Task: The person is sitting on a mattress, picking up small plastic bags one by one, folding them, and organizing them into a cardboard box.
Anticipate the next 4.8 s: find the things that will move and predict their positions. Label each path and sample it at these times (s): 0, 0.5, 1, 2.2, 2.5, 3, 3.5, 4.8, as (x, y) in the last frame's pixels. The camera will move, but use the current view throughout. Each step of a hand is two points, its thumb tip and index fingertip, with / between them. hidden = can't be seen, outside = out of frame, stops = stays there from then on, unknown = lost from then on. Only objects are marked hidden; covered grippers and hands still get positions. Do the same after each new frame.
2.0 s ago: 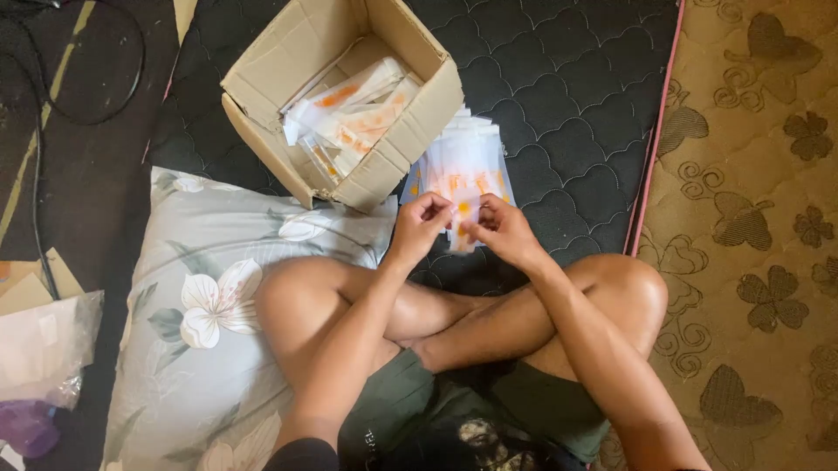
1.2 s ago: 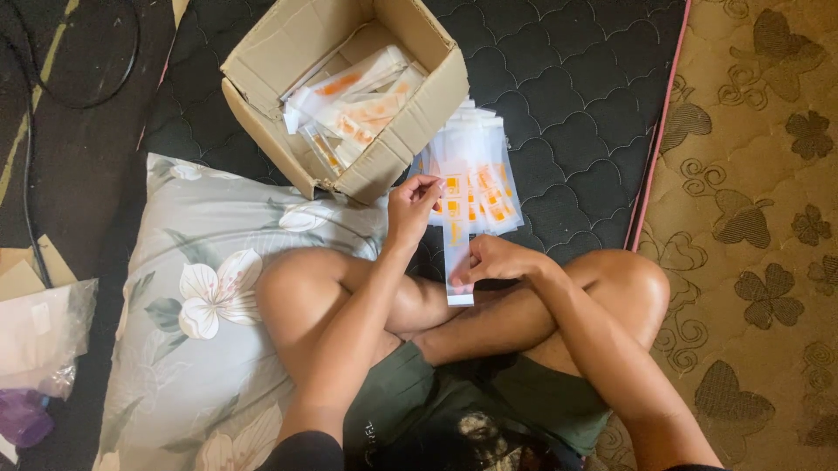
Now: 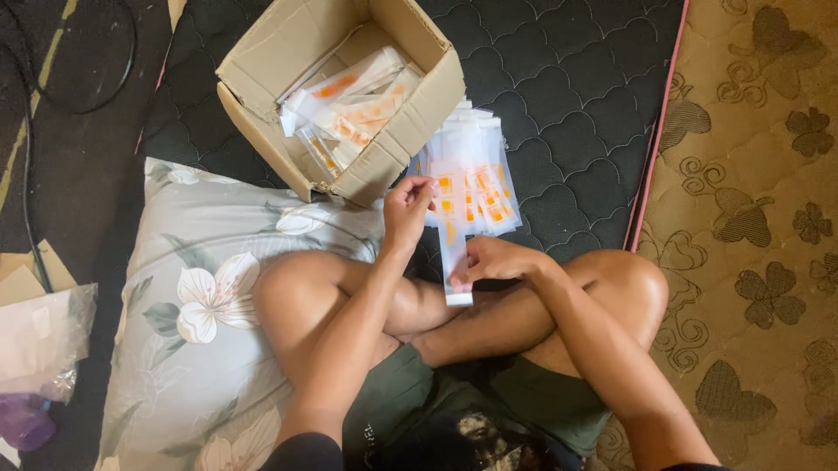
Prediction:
narrow translucent plastic bag with orange print: (452, 237) (470, 172) (509, 205) (484, 176) (484, 177) (484, 177) (497, 204) (449, 227)
left hand: (433, 184)/(434, 180) (417, 174)/(408, 173) (465, 204)/(465, 209) (410, 182)/(415, 179) (410, 182)/(414, 178) (410, 182)/(413, 179) (451, 227)/(459, 225) (431, 183)/(432, 180)
right hand: (453, 283)/(452, 280) (511, 183)/(512, 185) (472, 205)/(478, 212) (527, 178)/(528, 179) (527, 178)/(528, 179) (526, 177)/(528, 179) (505, 181)/(510, 177) (453, 293)/(454, 284)

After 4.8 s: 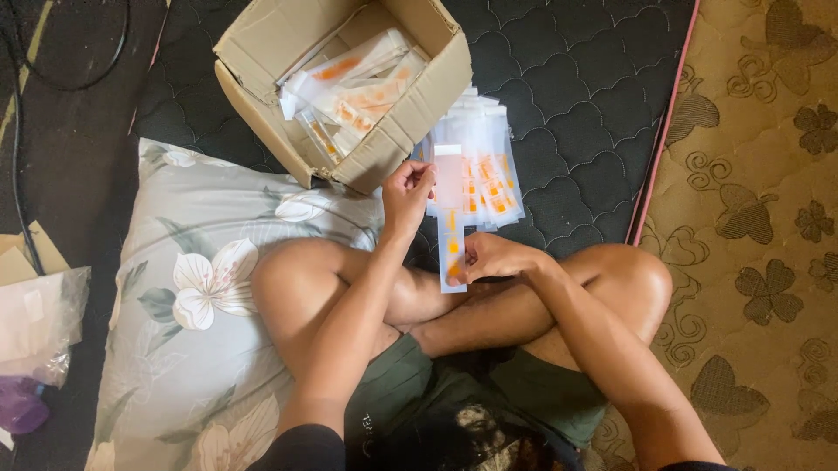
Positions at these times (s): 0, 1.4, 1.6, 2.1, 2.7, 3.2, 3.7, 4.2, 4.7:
narrow translucent plastic bag with orange print: (450, 217) (451, 209) (467, 188) (472, 205) (447, 221) (444, 223) (445, 224) (446, 224) (467, 167)
left hand: (433, 171)/(435, 169) (422, 174)/(421, 175) (430, 179)/(427, 181) (456, 177)/(456, 169) (438, 168)/(437, 174) (437, 170)/(437, 173) (440, 171)/(439, 175) (440, 171)/(440, 175) (418, 163)/(413, 162)
right hand: (453, 285)/(454, 275) (456, 249)/(454, 246) (496, 197)/(494, 203) (518, 178)/(474, 181) (458, 227)/(442, 232) (454, 272)/(443, 282) (453, 277)/(442, 284) (455, 271)/(446, 284) (522, 176)/(537, 175)

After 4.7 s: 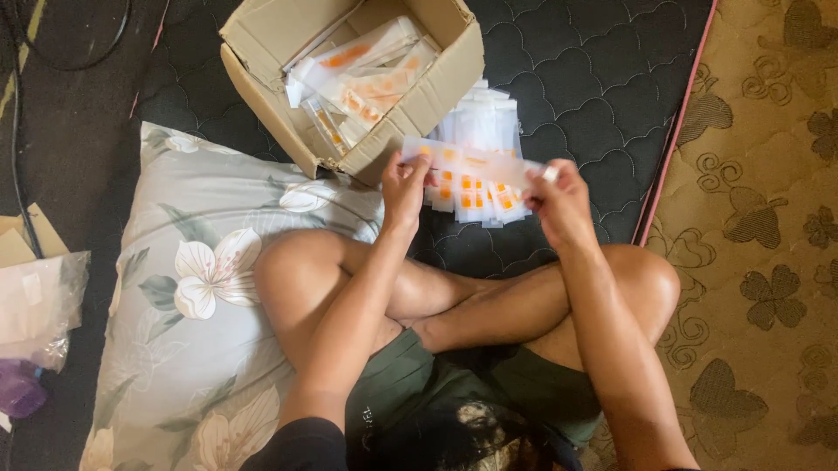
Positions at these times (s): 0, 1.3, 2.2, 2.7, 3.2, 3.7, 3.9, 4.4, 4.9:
narrow translucent plastic bag with orange print: (477, 162) (526, 176) (497, 166) (498, 166) (497, 167) (496, 167) (496, 168) (521, 173) (478, 207)
left hand: (427, 156)/(422, 155) (464, 172)/(468, 192) (425, 159)/(428, 157) (425, 159)/(428, 155) (425, 159)/(428, 156) (424, 158)/(428, 156) (424, 158)/(428, 157) (459, 191)/(461, 192) (472, 187)/(471, 186)
right hand: (531, 172)/(548, 172) (524, 168)/(522, 170) (536, 165)/(532, 168) (538, 163)/(534, 168) (534, 167)/(528, 170) (534, 168)/(527, 168) (532, 169)/(527, 168) (552, 163)/(551, 167) (477, 197)/(484, 195)

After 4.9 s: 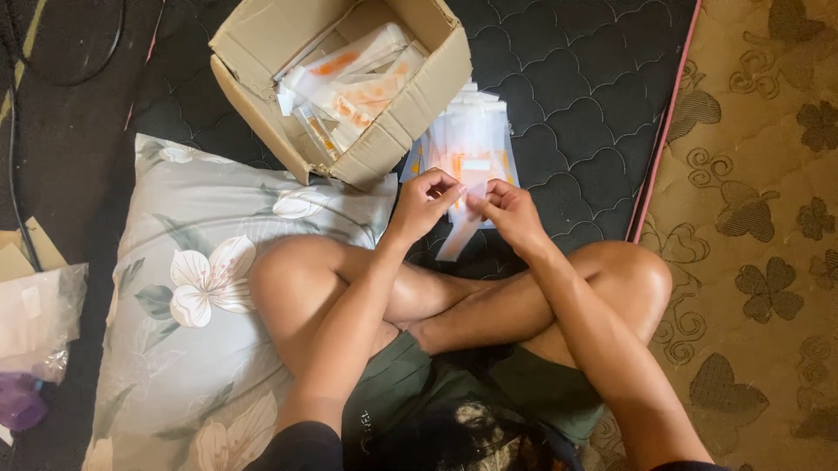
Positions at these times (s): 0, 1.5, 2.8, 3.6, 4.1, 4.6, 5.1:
narrow translucent plastic bag with orange print: (469, 209) (451, 212) (500, 180) (468, 165) stops
left hand: (463, 190)/(462, 189) (436, 166)/(434, 170) (467, 191)/(461, 186) (415, 172)/(416, 166) (414, 168)/(416, 167) stops
right hand: (468, 199)/(475, 197) (449, 280)/(451, 276) (480, 194)/(481, 195) (528, 168)/(529, 169) (535, 167)/(536, 166) stops

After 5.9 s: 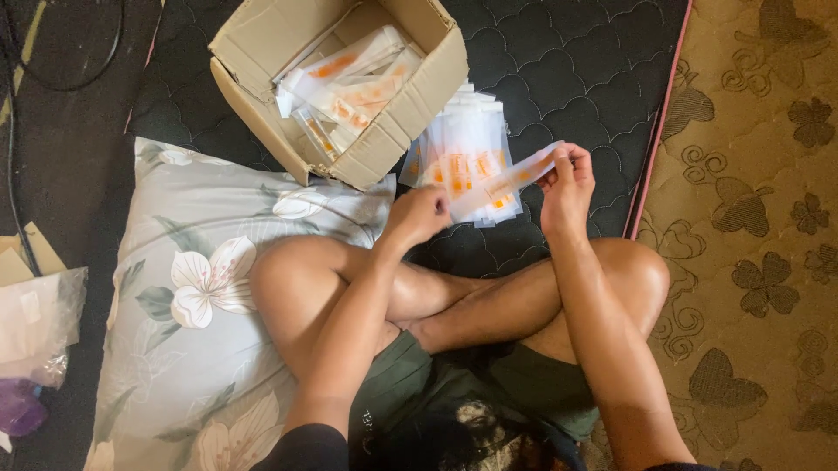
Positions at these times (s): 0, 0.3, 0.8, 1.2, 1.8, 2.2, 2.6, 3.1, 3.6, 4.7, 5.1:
narrow translucent plastic bag with orange print: (501, 183) (496, 195) (460, 208) (448, 218) (447, 220) (449, 221) (448, 222) (470, 200) (485, 181) (434, 190) (436, 206)
left hand: (447, 212)/(445, 216) (461, 206)/(469, 194) (447, 172)/(447, 170) (434, 158)/(433, 156) (433, 162)/(434, 161) (434, 163)/(435, 163) (433, 163)/(434, 163) (433, 178)/(431, 176) (450, 176)/(448, 173) (425, 160)/(424, 163) (428, 158)/(426, 157)
right hand: (562, 154)/(562, 151) (514, 165)/(513, 159) (469, 206)/(469, 192) (453, 261)/(453, 255) (459, 273)/(452, 266) (459, 275)/(454, 267) (459, 276)/(456, 269) (484, 212)/(486, 204) (513, 179)/(490, 174) (447, 243)/(437, 239) (449, 267)/(445, 268)

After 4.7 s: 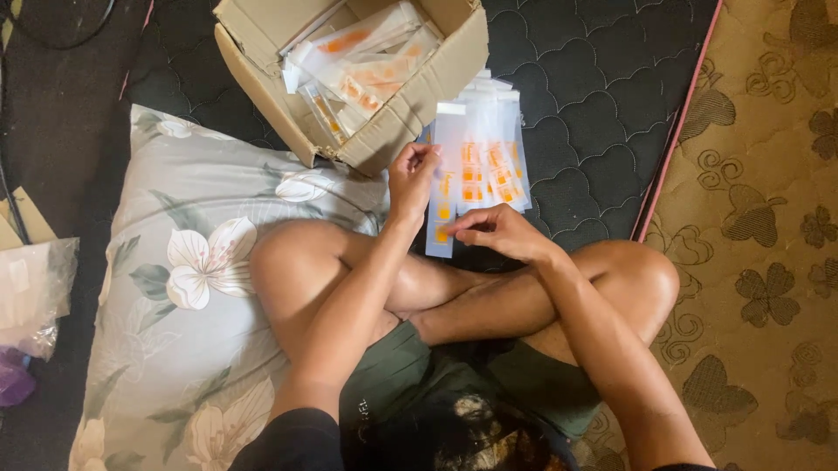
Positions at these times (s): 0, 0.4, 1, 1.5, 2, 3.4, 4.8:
narrow translucent plastic bag with orange print: (445, 181) (446, 197) (448, 200) (452, 170) (485, 158) (488, 151) (511, 183)
left hand: (437, 148)/(436, 151) (440, 146)/(438, 145) (440, 149)/(439, 146) (420, 143)/(420, 137) (467, 167)/(458, 166) (419, 149)/(420, 147) (456, 212)/(454, 209)
right hand: (456, 237)/(446, 231) (456, 261)/(451, 262) (458, 264)/(455, 267) (486, 217)/(492, 196) (525, 178)/(490, 177) (555, 153)/(553, 152) (564, 157)/(568, 153)

